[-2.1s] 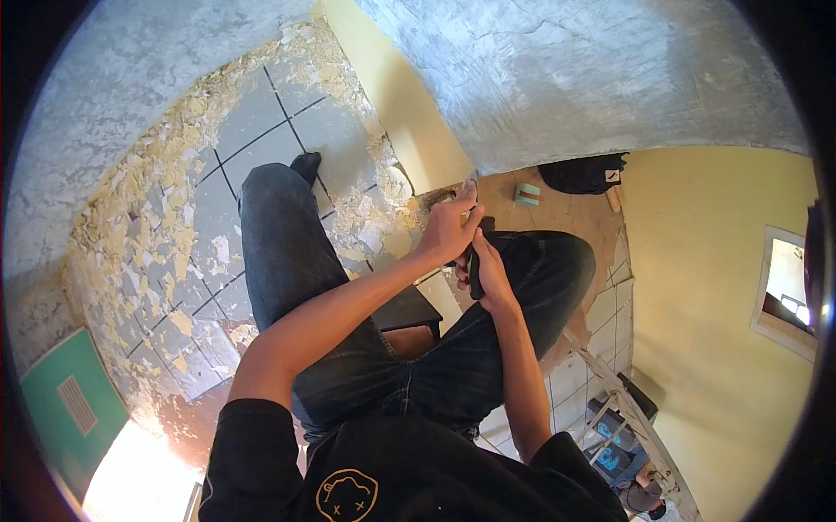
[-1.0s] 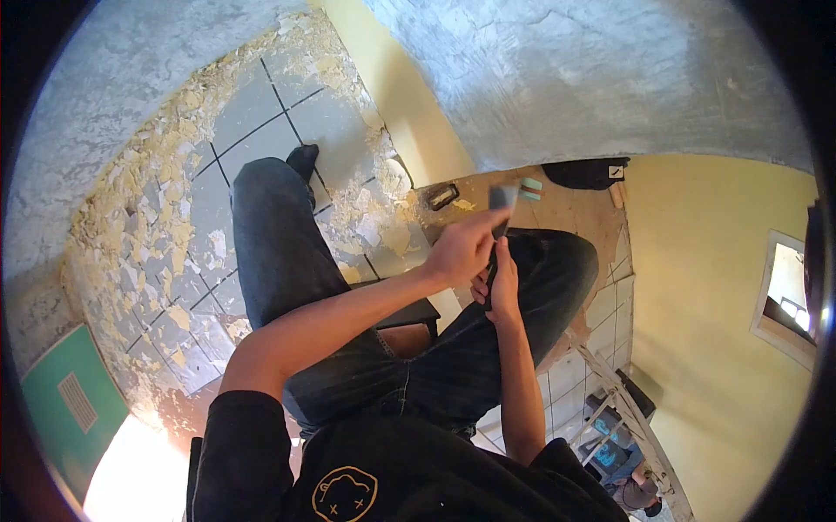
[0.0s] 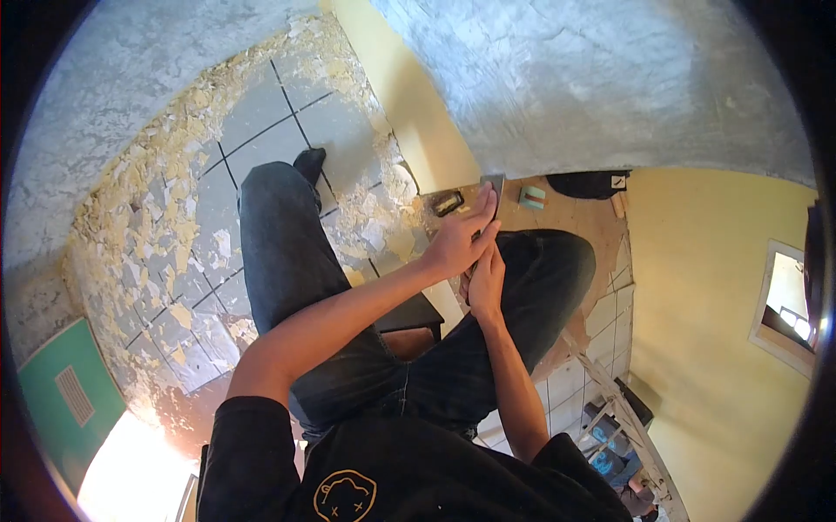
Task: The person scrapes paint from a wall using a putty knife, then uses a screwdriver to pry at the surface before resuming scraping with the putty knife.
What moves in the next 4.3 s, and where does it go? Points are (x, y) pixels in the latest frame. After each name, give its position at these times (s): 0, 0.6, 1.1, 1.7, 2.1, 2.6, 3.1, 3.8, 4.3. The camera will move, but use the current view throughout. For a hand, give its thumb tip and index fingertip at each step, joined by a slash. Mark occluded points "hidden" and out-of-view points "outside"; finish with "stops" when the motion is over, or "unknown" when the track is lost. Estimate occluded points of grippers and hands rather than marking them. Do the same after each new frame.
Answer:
putty knife with black and yellow handle: (485, 222) (487, 221) (485, 219) (484, 221) (483, 216) (484, 218) (486, 217) (479, 205) (478, 203)

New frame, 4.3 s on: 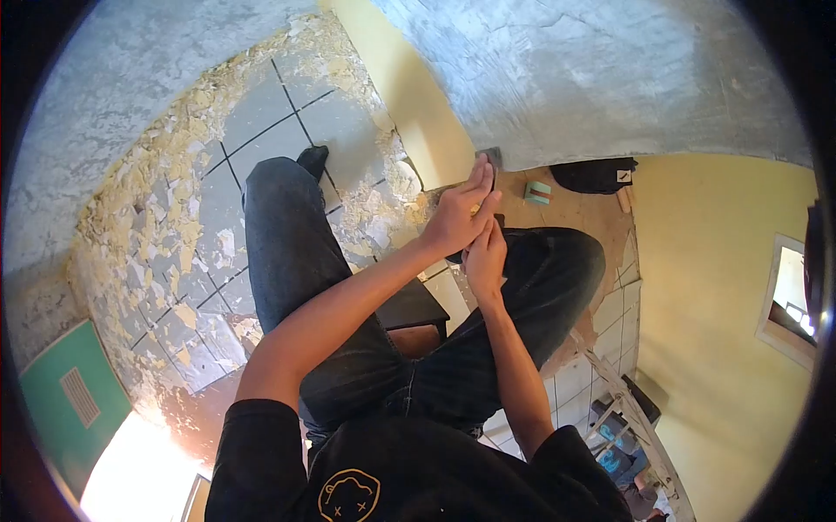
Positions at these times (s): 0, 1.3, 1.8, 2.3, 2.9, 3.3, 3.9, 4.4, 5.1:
left hand: (499, 204)/(493, 172) (497, 201)/(493, 171) (497, 201)/(493, 176) (497, 197)/(491, 171) (496, 197)/(491, 173) (491, 186)/(485, 165) (495, 189)/(488, 164) (495, 193)/(490, 168) (492, 184)/(486, 161)

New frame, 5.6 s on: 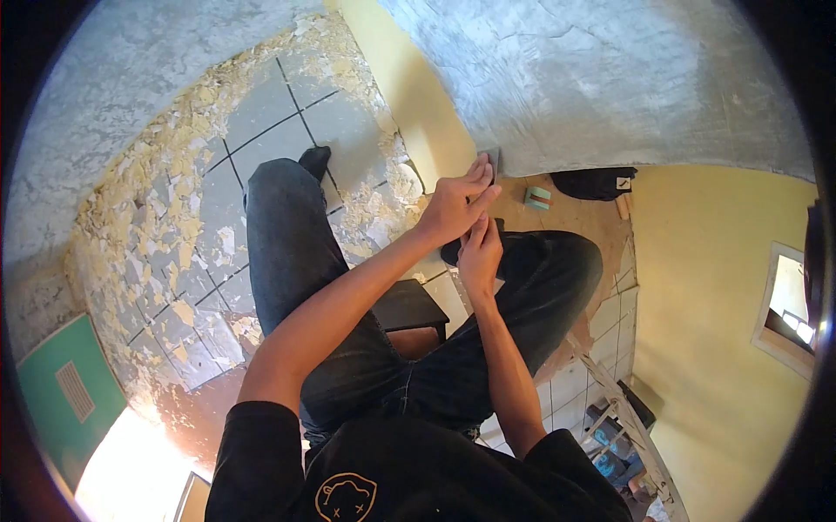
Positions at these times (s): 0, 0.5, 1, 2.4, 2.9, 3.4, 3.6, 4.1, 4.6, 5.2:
putty knife with black and yellow handle: (483, 194) (483, 196) (481, 183) stops
left hand: (494, 186)/(487, 164) (495, 187)/(488, 165) (492, 181)/(486, 162) (493, 177)/(484, 158) (495, 177)/(486, 157) (493, 175)/(486, 160) stops

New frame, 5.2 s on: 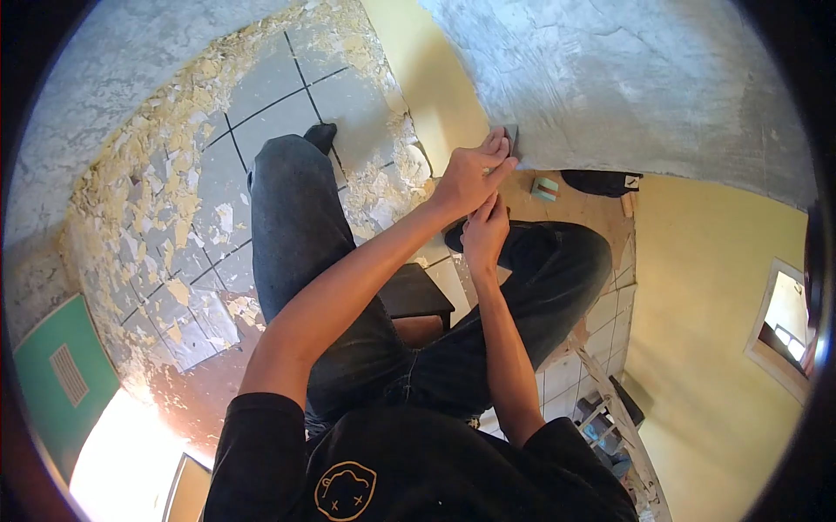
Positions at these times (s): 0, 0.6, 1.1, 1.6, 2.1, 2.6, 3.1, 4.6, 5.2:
putty knife with black and yellow handle: (496, 171) (492, 162) (495, 169) (492, 161) (491, 154) (490, 160) (489, 156) (494, 169) (473, 138)
left hand: (511, 160)/(503, 140) (509, 157)/(501, 139) (510, 152)/(503, 134) (510, 152)/(502, 134) (509, 146)/(500, 130) (511, 152)/(501, 134) (509, 146)/(501, 130) (505, 162)/(492, 148) (486, 122)/(476, 119)
right hand: (486, 187)/(476, 196) (484, 182)/(474, 190) (485, 185)/(474, 193) (483, 183)/(475, 192) (485, 178)/(477, 188) (482, 178)/(474, 186) (478, 173)/(470, 184) (476, 193)/(480, 187) (459, 156)/(460, 158)

